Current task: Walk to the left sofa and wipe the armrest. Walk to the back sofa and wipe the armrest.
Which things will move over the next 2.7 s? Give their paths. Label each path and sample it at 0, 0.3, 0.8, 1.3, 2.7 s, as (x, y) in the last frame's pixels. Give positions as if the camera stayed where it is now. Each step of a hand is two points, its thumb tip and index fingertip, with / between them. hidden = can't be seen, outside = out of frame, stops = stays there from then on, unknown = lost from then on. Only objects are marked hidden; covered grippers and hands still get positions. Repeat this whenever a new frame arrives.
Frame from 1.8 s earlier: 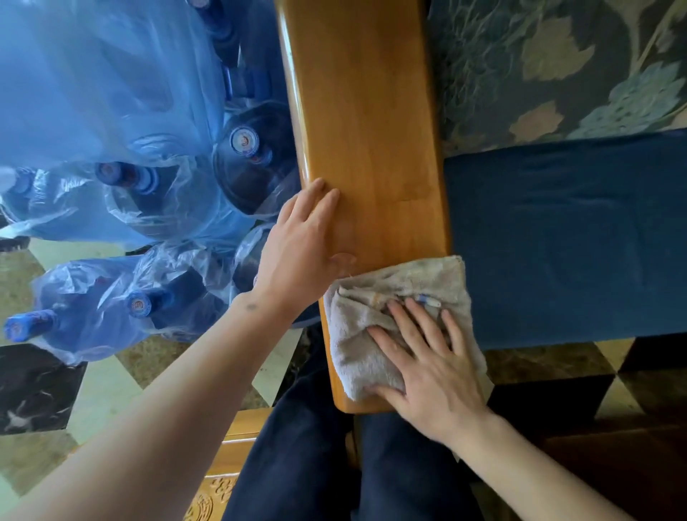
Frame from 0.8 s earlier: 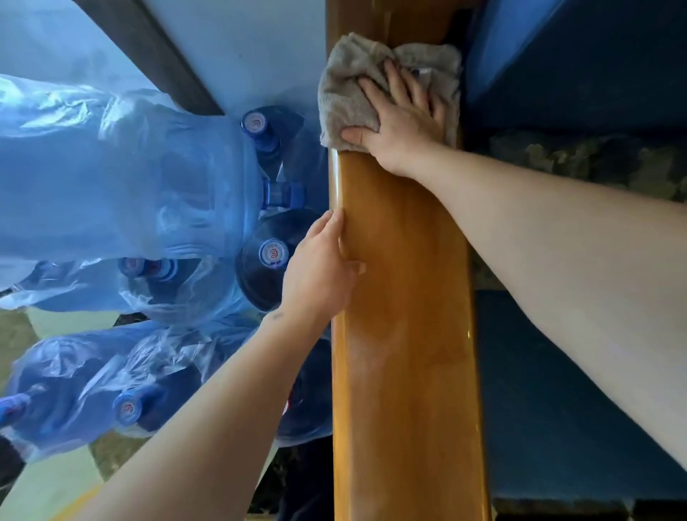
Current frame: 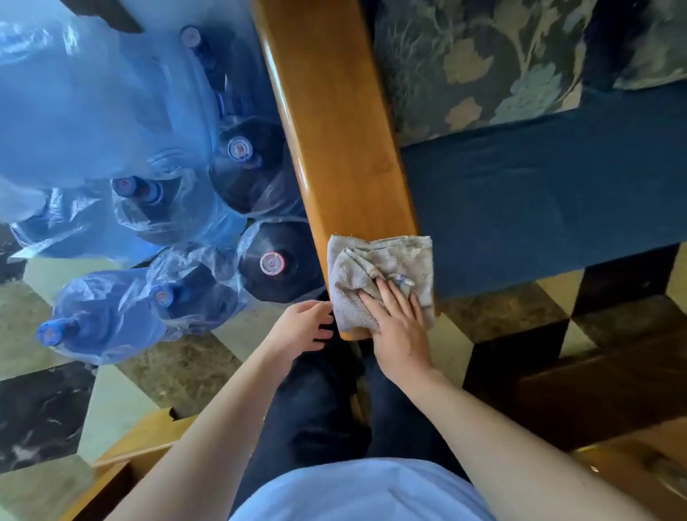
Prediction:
gray towel: (381, 281) (428, 306) outside outside outside
left hand: (331, 306)/(338, 313) (393, 324)/(367, 328) outside outside outside
right hand: (375, 327)/(361, 291) (459, 275)/(423, 282) outside outside outside

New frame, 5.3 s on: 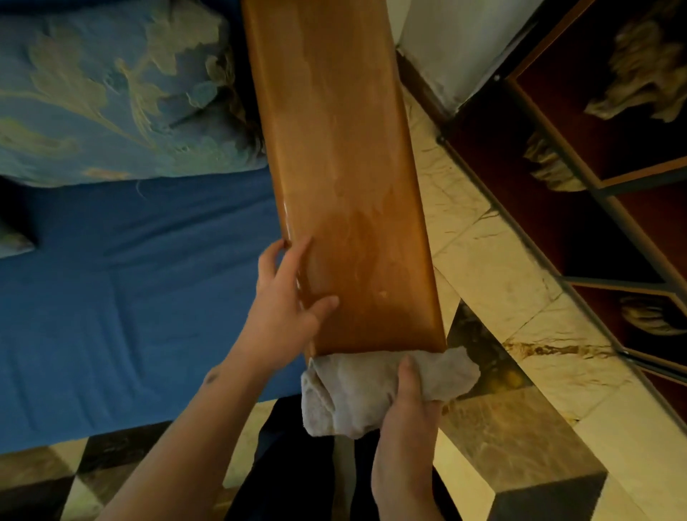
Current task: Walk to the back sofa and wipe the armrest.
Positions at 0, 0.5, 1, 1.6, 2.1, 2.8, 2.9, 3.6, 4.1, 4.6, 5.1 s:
gray towel: hidden (365, 283) (358, 154) (340, 2) outside (331, 229) (342, 263) (375, 407) (391, 365) (373, 193) outside
left hand: (336, 295)/(307, 234) (297, 235)/(284, 178) (286, 84)/(254, 27) (272, 62)/outside (291, 68)/outside (273, 274)/(280, 215) (282, 309)/(294, 262) (306, 372)/(317, 318) (304, 262)/(302, 209) (307, 181)/(275, 61) (303, 158)/(269, 28)

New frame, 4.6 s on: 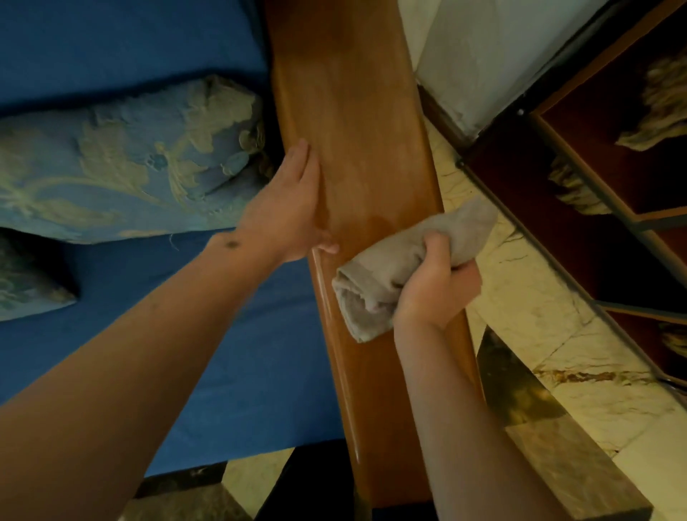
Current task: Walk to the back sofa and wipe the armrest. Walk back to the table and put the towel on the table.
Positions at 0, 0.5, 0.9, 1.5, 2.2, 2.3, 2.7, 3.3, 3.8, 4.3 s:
gray towel: (408, 266) (335, 40) (357, 125) outside hidden hidden hidden hidden hidden hidden
left hand: (340, 252)/(307, 140) (335, 227)/(302, 110) (324, 244)/(305, 176) outside unknown
right hand: (429, 238)/(428, 232) outside/(335, 16) (314, 112)/(328, 115) outside unknown

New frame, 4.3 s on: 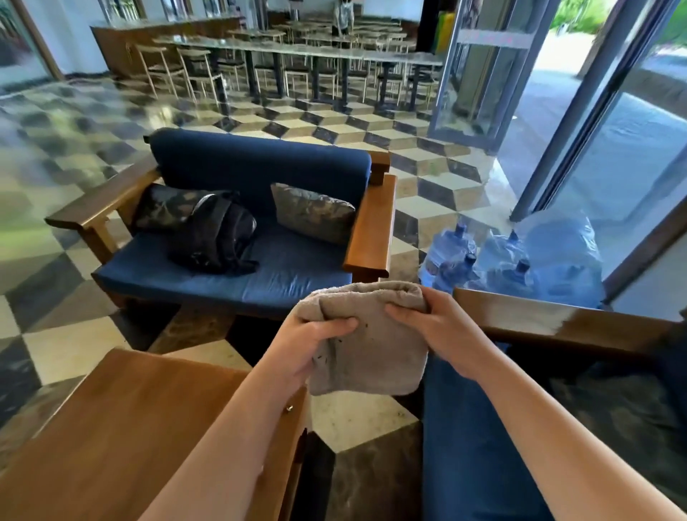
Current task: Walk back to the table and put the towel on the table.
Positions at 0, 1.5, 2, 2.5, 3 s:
gray towel: (367, 337) (137, 223) (117, 286) (166, 341) (171, 400)
left hand: (357, 328)/(355, 302) (136, 232)/(127, 233) (134, 296)/(128, 289) (185, 344)/(183, 344) (208, 384)/(201, 388)
right hand: (385, 305)/(377, 293) (136, 206)/(131, 211) (111, 277)/(114, 279) (145, 342)/(143, 336) (163, 376)/(159, 384)

